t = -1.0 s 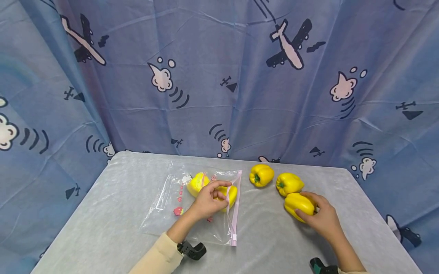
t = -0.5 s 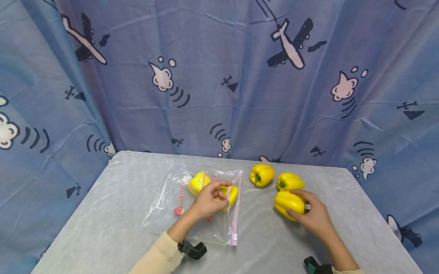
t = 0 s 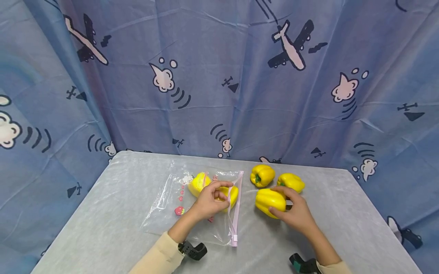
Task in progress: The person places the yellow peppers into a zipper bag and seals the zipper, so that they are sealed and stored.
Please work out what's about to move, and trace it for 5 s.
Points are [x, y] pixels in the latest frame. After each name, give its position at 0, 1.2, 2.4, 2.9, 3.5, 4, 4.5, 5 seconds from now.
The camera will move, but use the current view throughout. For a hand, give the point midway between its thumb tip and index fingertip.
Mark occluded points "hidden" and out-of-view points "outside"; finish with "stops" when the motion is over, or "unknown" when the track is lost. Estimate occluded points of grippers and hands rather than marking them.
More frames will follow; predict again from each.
yellow bell pepper: [270, 202] [243, 199] [238, 200] [238, 198] [234, 197] [231, 196] [228, 194] [226, 194]
yellow bell pepper: [226, 196] [220, 194] [216, 193] [215, 192] [210, 191] [206, 191] [203, 189] [201, 189]
yellow bell pepper: [200, 185] [198, 184] [197, 184] [197, 184] [193, 183] [190, 182] [186, 182] [184, 181]
right hand: [277, 198] [249, 196] [246, 195] [251, 194] [249, 194] [246, 194] stops

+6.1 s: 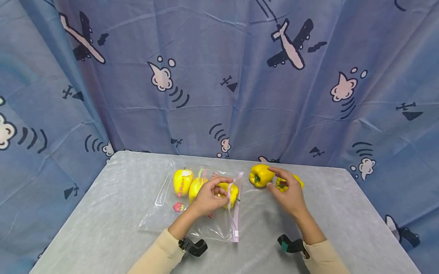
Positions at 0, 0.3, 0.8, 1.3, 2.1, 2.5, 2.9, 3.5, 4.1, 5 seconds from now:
yellow bell pepper: [289, 183] [288, 183] [288, 185] [289, 185] [288, 185] [279, 190] [259, 201] [245, 202] [242, 204] [241, 204]
right hand: [276, 175] [284, 173] [291, 175] [295, 177] [297, 180] [288, 187] [268, 199] [253, 203] stops

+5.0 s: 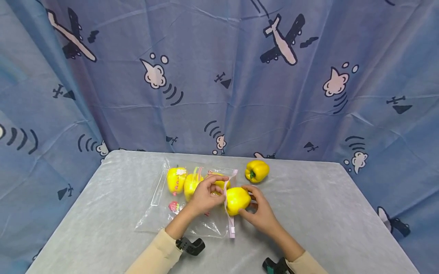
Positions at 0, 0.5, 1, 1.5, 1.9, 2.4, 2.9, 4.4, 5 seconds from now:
yellow bell pepper: [237, 200] [234, 200] [229, 201] [225, 203] [219, 203] [207, 204] stops
right hand: [247, 197] [243, 199] [243, 198] [240, 198] [237, 200] [229, 200] [229, 201] [264, 170] [267, 167]

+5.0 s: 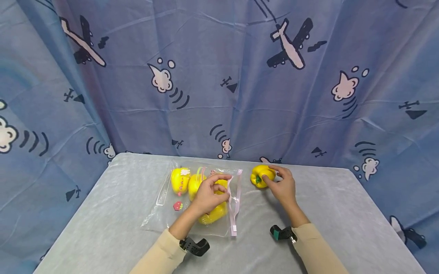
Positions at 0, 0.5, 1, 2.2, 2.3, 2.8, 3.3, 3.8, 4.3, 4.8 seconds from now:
yellow bell pepper: [263, 177] [263, 177] [262, 182] [250, 194] [247, 195] [239, 195] [235, 196] [232, 202] [231, 206] [230, 208]
right hand: [273, 171] [273, 172] [271, 178] [260, 193] [257, 194] [248, 195] [244, 196] [242, 201] stops

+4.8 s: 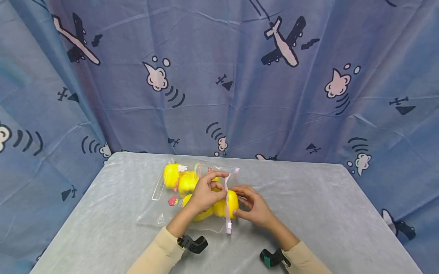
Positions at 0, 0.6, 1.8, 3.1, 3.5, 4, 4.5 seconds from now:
yellow bell pepper: [226, 205] [226, 207] [224, 213] [225, 214] [221, 214] stops
right hand: [239, 199] [239, 199] [235, 209] [236, 207] stops

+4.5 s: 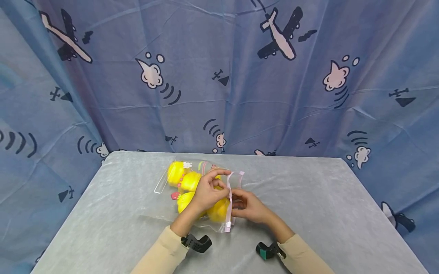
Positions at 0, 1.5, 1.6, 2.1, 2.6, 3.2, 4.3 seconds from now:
left hand: [237, 181] [243, 184] [242, 185] [239, 200] [234, 225] [232, 237] [228, 234]
right hand: [233, 202] [257, 200] [256, 205] [249, 221] [242, 228] [238, 228] [237, 231]

